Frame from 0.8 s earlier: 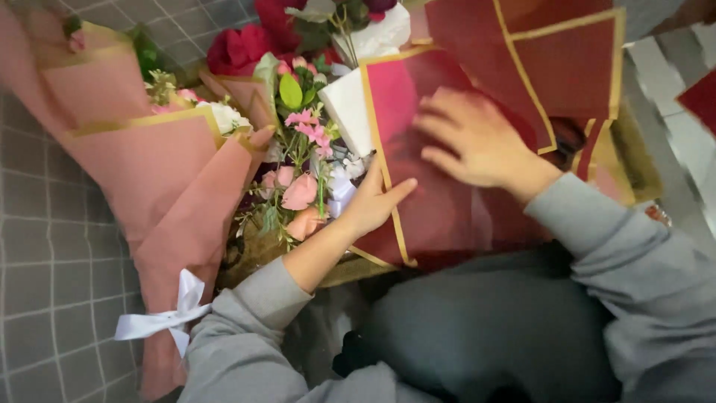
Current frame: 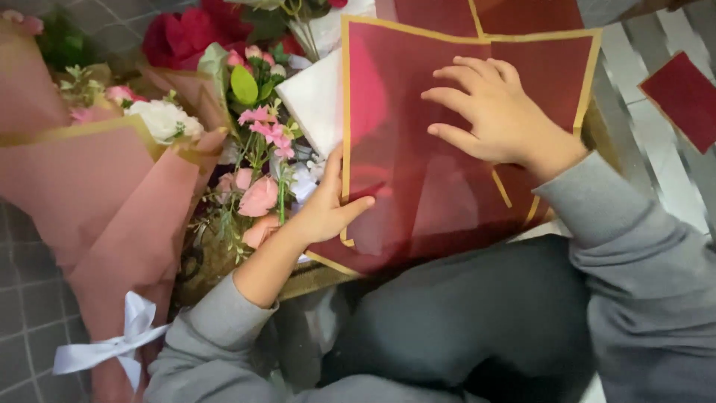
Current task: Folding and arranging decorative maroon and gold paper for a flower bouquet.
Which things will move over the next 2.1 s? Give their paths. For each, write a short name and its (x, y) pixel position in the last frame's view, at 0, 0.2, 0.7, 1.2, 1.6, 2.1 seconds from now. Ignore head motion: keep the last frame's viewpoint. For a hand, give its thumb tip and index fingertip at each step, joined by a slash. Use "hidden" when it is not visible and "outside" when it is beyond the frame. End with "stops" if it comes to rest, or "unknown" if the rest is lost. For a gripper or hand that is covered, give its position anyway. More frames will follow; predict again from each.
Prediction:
maroon wrapping paper sheet with gold border: (423, 140) (428, 138) (424, 143) (434, 171) (445, 168) (468, 140)
left hand: (367, 202)/(356, 141) (379, 201)/(359, 135) (364, 204)/(352, 137) (360, 204)/(357, 140) (374, 193)/(380, 138) (409, 141)/(432, 82)
right hand: (439, 132)/(430, 96) (425, 153)/(423, 118) (398, 77)/(398, 31) (410, 76)/(424, 27) (412, 86)/(426, 37) (548, 74)/(566, 35)

